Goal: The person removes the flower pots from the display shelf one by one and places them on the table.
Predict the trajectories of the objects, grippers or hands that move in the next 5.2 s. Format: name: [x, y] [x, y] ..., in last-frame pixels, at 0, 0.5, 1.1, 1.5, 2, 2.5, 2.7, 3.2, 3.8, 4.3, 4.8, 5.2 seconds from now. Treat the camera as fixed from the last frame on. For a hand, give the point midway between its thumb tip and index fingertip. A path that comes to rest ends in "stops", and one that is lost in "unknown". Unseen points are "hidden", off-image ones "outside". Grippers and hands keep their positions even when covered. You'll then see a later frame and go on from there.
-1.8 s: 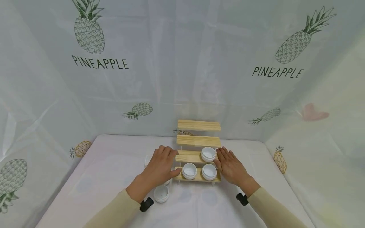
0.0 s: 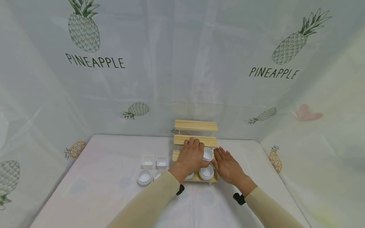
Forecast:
round white ceramic pot: [207, 154] [198, 150] [160, 157] [145, 175] [138, 192] [140, 195] stops
left hand: [206, 158] [197, 153] [160, 161] [143, 179] [136, 196] [138, 199] [139, 199] [140, 199] [140, 199] [156, 186] [183, 177] [186, 176]

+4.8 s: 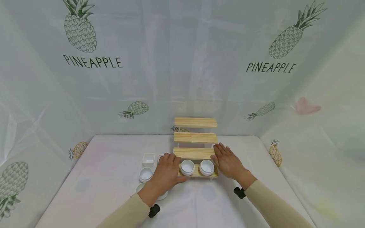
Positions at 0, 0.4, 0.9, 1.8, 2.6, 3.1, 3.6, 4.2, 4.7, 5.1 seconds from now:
round white ceramic pot: [187, 167] [187, 168] [189, 169] [170, 185] [158, 211] stops
left hand: [184, 173] [186, 172] [188, 173] [170, 190] [157, 217] [157, 215] [157, 216] [168, 195] [197, 172] [206, 170]

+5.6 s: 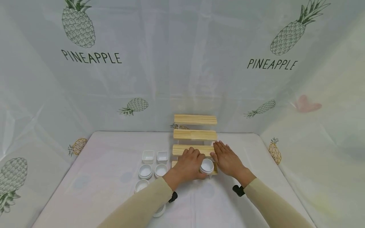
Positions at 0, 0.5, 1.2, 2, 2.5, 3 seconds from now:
round white ceramic pot: [206, 166] [204, 167] [161, 167] [137, 206] stops
left hand: [206, 169] [203, 169] [160, 172] [135, 212] stops

